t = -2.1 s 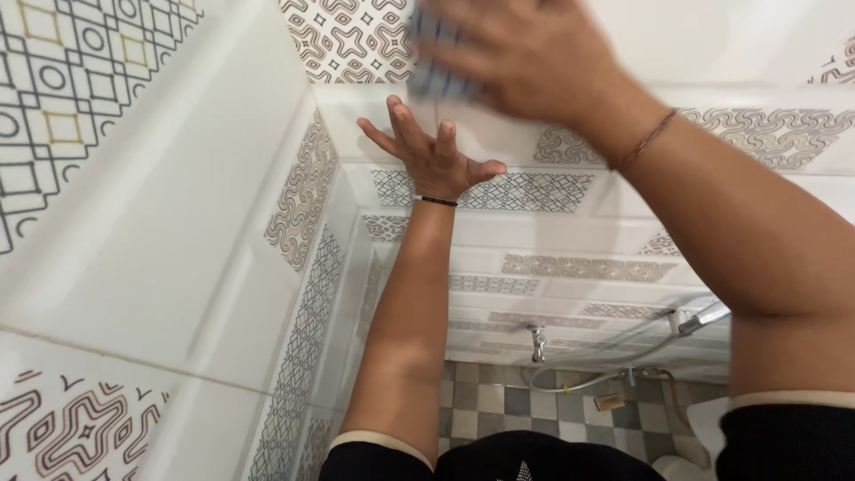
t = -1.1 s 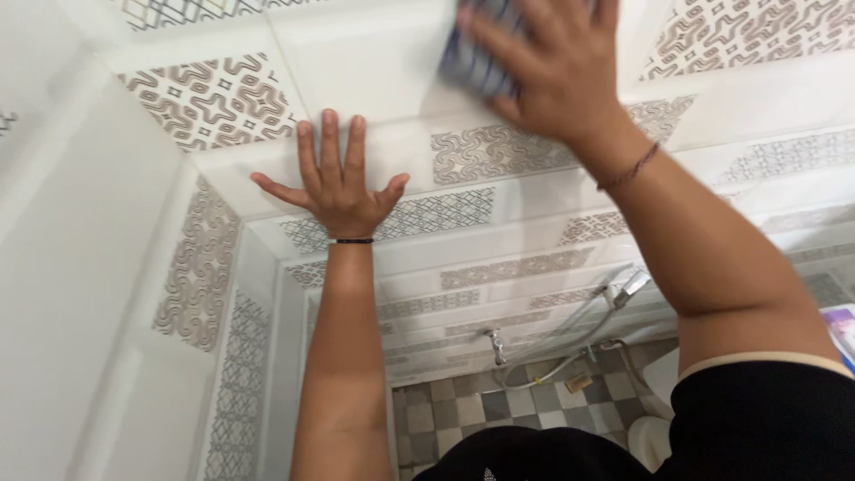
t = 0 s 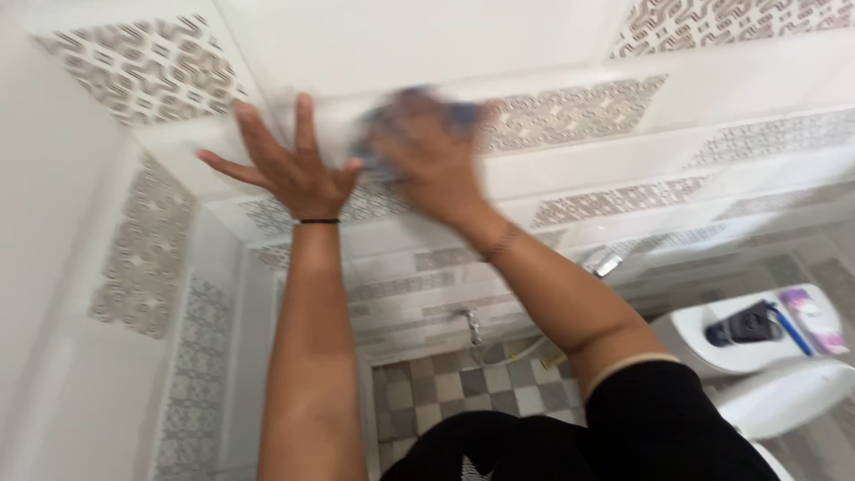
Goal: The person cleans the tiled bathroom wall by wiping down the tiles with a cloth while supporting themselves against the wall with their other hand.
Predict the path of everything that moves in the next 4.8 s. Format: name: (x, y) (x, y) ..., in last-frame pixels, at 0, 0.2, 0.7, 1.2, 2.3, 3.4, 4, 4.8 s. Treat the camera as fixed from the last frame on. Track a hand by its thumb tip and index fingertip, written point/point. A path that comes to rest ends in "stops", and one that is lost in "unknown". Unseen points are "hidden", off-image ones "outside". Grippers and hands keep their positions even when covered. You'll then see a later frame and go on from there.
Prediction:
blue and grey striped cloth: (407, 134) (428, 126) (633, 98) (672, 148) (375, 166) (663, 86) (615, 181) (668, 274)
left hand: (356, 160)/(303, 99) (359, 171)/(297, 112) (388, 171)/(328, 117) (384, 169)/(320, 116) (322, 190)/(261, 139) (367, 182)/(313, 127) (362, 178)/(316, 125) (681, 256)/(672, 226)
right hand: (394, 156)/(390, 121) (408, 151)/(401, 128) (590, 121)/(617, 86) (630, 159)/(672, 131) (364, 191)/(342, 182) (612, 99)/(670, 72) (597, 190)/(607, 167) (760, 282)/(668, 251)

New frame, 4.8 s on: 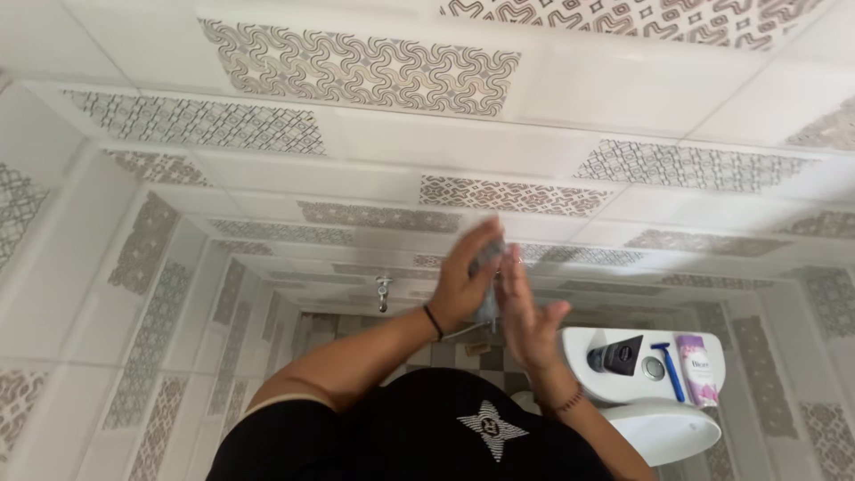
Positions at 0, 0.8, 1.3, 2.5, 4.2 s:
blue and grey striped cloth: (490, 274) (417, 62) (350, 184) (360, 98) hidden
left hand: (502, 257)/(500, 223) (461, 86)/(483, 50) (356, 202)/(354, 153) (217, 163)/(166, 80) (230, 150)/(178, 77)
right hand: (571, 302)/(513, 252) (589, 285)/(544, 241) (420, 276)/(433, 214) (361, 93)/(395, 52) unknown

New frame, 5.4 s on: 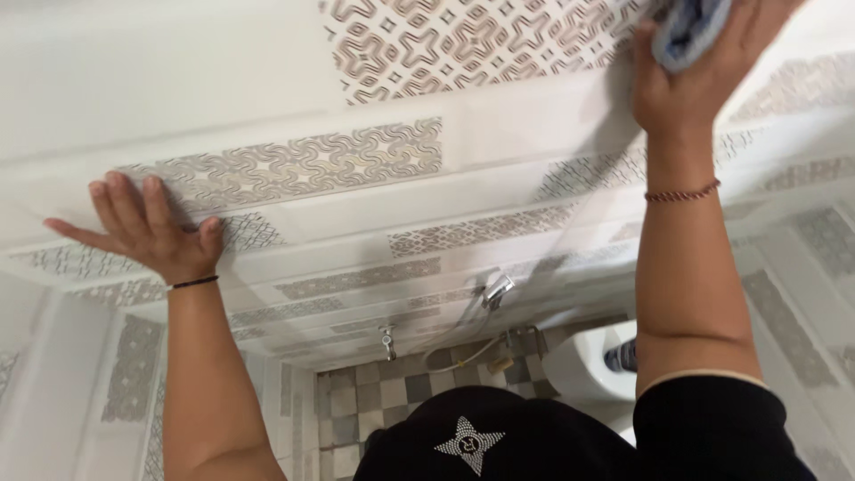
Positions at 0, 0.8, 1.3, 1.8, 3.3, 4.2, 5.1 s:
blue and grey striped cloth: (688, 27) (276, 79) (547, 42) outside (538, 116) (687, 18) (686, 42)
left hand: (212, 218)/(158, 178) (212, 218)/(182, 174) (212, 216)/(180, 172) (226, 233)/(171, 186) (212, 220)/(177, 170) (198, 228)/(148, 189) (197, 220)/(154, 179)
right hand: (646, 31)/outside (273, 118)/(259, 29) (512, 48)/outside outside (495, 124)/(558, 90) (619, 56)/outside (626, 73)/(709, 10)

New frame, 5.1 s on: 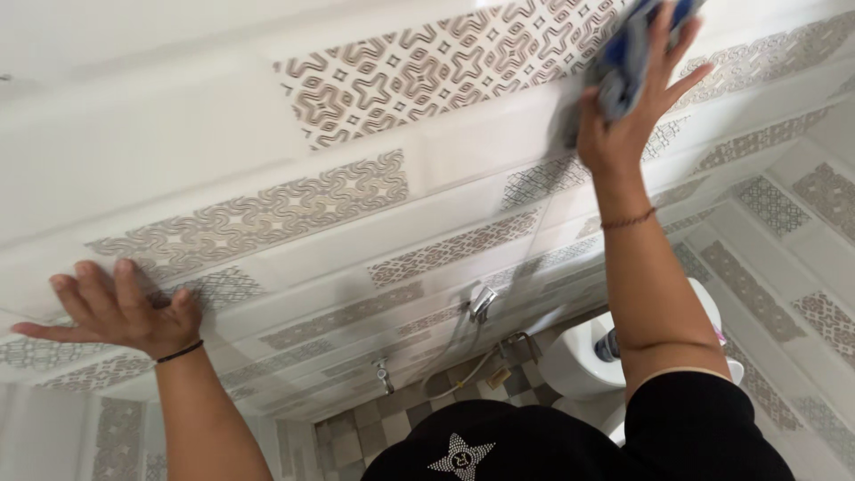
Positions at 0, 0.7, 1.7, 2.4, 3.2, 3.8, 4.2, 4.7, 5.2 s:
blue and grey striped cloth: (631, 53) (545, 71) (320, 131) (433, 170) (602, 66) (252, 160) (271, 177) (423, 169) (597, 61)
left hand: (181, 292)/(130, 257) (196, 292)/(153, 261) (193, 301)/(157, 267) (187, 295)/(137, 267) (178, 297)/(119, 274) (173, 308)/(130, 281) (161, 306)/(119, 274) (159, 303)/(114, 274) (311, 313)/(256, 279)
right hand: (583, 86)/(645, 24) (504, 68)/(584, 28) (308, 147)/(339, 103) (431, 177)/(455, 137) (568, 91)/(628, 31) (265, 176)/(254, 99) (244, 199)/(257, 130) (402, 178)/(425, 129) (556, 65)/(627, 7)

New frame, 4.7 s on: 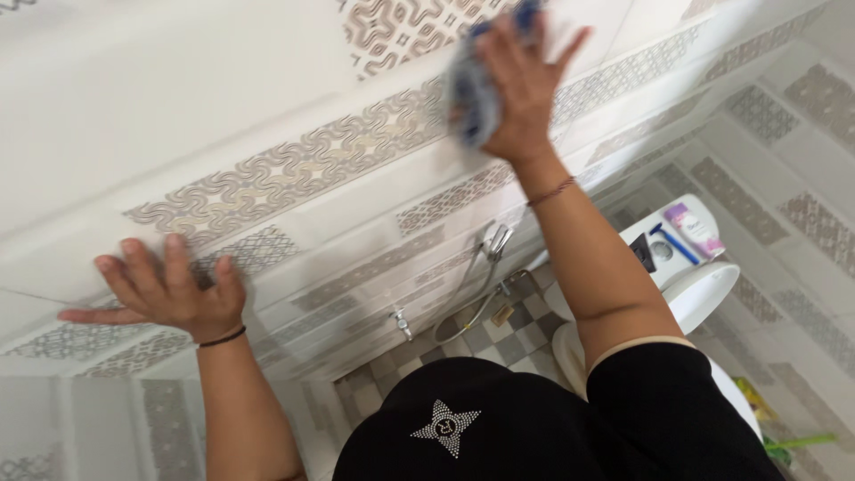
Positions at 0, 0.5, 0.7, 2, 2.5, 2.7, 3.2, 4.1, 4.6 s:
blue and grey striped cloth: (481, 83) outside outside (177, 268) (128, 295) (186, 296) (408, 188) (535, 133) (495, 186)
left hand: (221, 258)/(173, 230) (366, 255)/(308, 225) (365, 262)/(307, 234) (190, 449)/(192, 453) (196, 473)/(193, 473) (201, 467)/(199, 463) (320, 372)/(280, 352) (403, 284)/(343, 258) (266, 316)/(212, 310)
right hand: (455, 97)/(486, 34) outside outside (218, 255)/(153, 262) (179, 280)/(119, 273) (200, 293)/(144, 294) (412, 196)/(418, 153) (510, 153)/(535, 115) (461, 199)/(506, 164)

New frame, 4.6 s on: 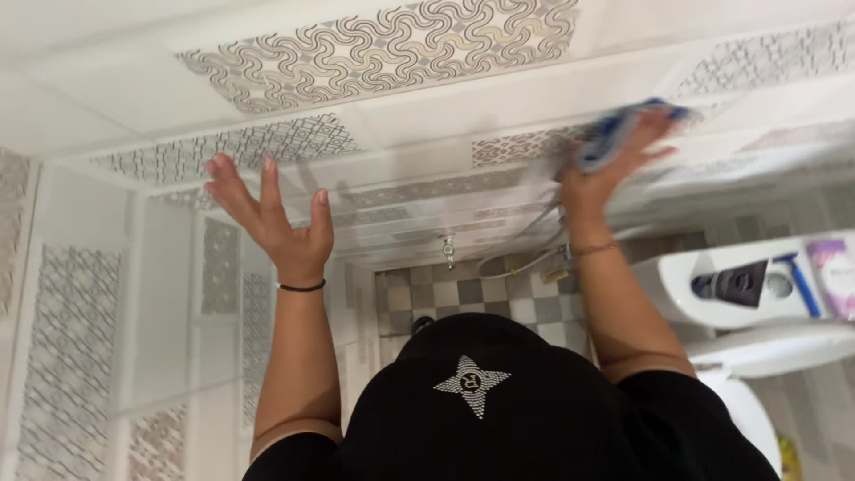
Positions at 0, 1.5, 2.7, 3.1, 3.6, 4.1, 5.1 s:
blue and grey striped cloth: (617, 134) (378, 167) (630, 101) (657, 91) (519, 143) (436, 146) (521, 157)
left hand: (323, 185)/(275, 157) (318, 178)/(264, 127) (279, 137)/(210, 110) (275, 145)/(207, 116) (297, 137)/(226, 105) (289, 130)/(225, 96) (293, 112)/(228, 74)
right hand: (569, 136)/(644, 111) (356, 172)/(364, 134) (588, 116)/(656, 75) (601, 108)/(682, 62) (491, 143)/(550, 117) (403, 156)/(431, 127) (508, 150)/(559, 141)

